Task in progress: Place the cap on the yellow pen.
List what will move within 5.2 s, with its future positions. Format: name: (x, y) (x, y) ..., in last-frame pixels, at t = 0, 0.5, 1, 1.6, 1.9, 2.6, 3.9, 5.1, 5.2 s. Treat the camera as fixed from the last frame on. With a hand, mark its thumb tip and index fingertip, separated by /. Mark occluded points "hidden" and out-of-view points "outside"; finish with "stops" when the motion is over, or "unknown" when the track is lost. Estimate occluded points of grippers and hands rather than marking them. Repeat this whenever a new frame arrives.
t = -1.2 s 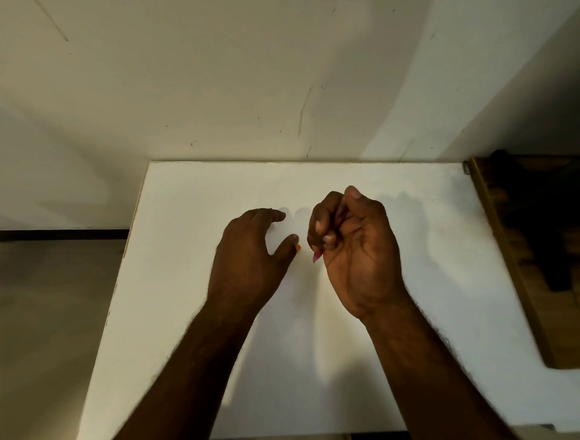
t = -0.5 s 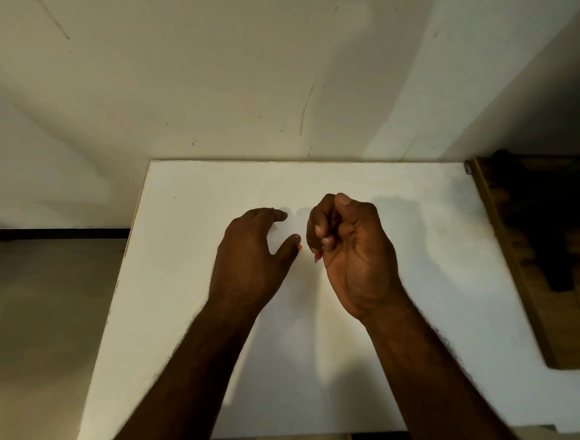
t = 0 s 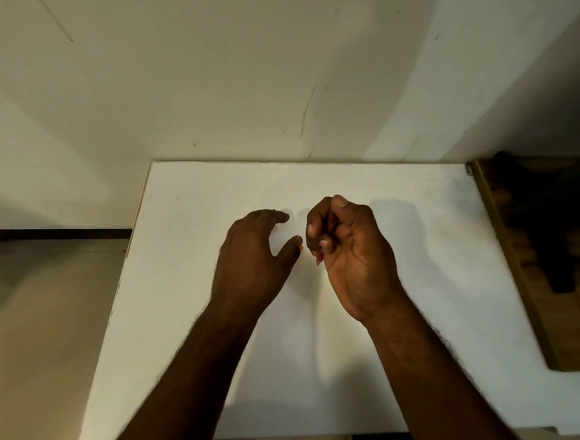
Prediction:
pink mechanical pencil: (329, 232) (344, 229) (351, 234) (351, 236) (349, 236) (351, 240) (350, 239) (374, 227) (374, 227)
left hand: (297, 238)/(285, 214) (297, 237)/(284, 214) (296, 238)/(283, 214) (296, 238)/(283, 214) (297, 238)/(284, 214) (295, 238)/(282, 213) (297, 240)/(283, 214) (316, 243)/(289, 205) (316, 243)/(289, 205)
right hand: (333, 203)/(311, 237) (370, 192)/(350, 222) (386, 196)/(372, 222) (385, 194)/(372, 223) (385, 193)/(368, 224) (381, 200)/(370, 228) (383, 198)/(370, 224) (418, 202)/(406, 219) (418, 201)/(405, 219)

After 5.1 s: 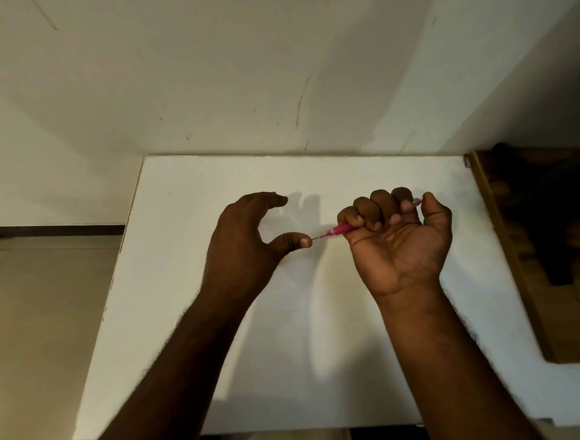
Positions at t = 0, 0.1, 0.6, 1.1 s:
pink mechanical pencil: (370, 219) (370, 219) (370, 219) (342, 218)
left hand: (311, 236)/(284, 198) (311, 236)/(284, 198) (305, 234)/(280, 200) (289, 246)/(276, 227)
right hand: (415, 193)/(402, 210) (415, 192)/(402, 211) (418, 194)/(402, 212) (346, 196)/(331, 186)

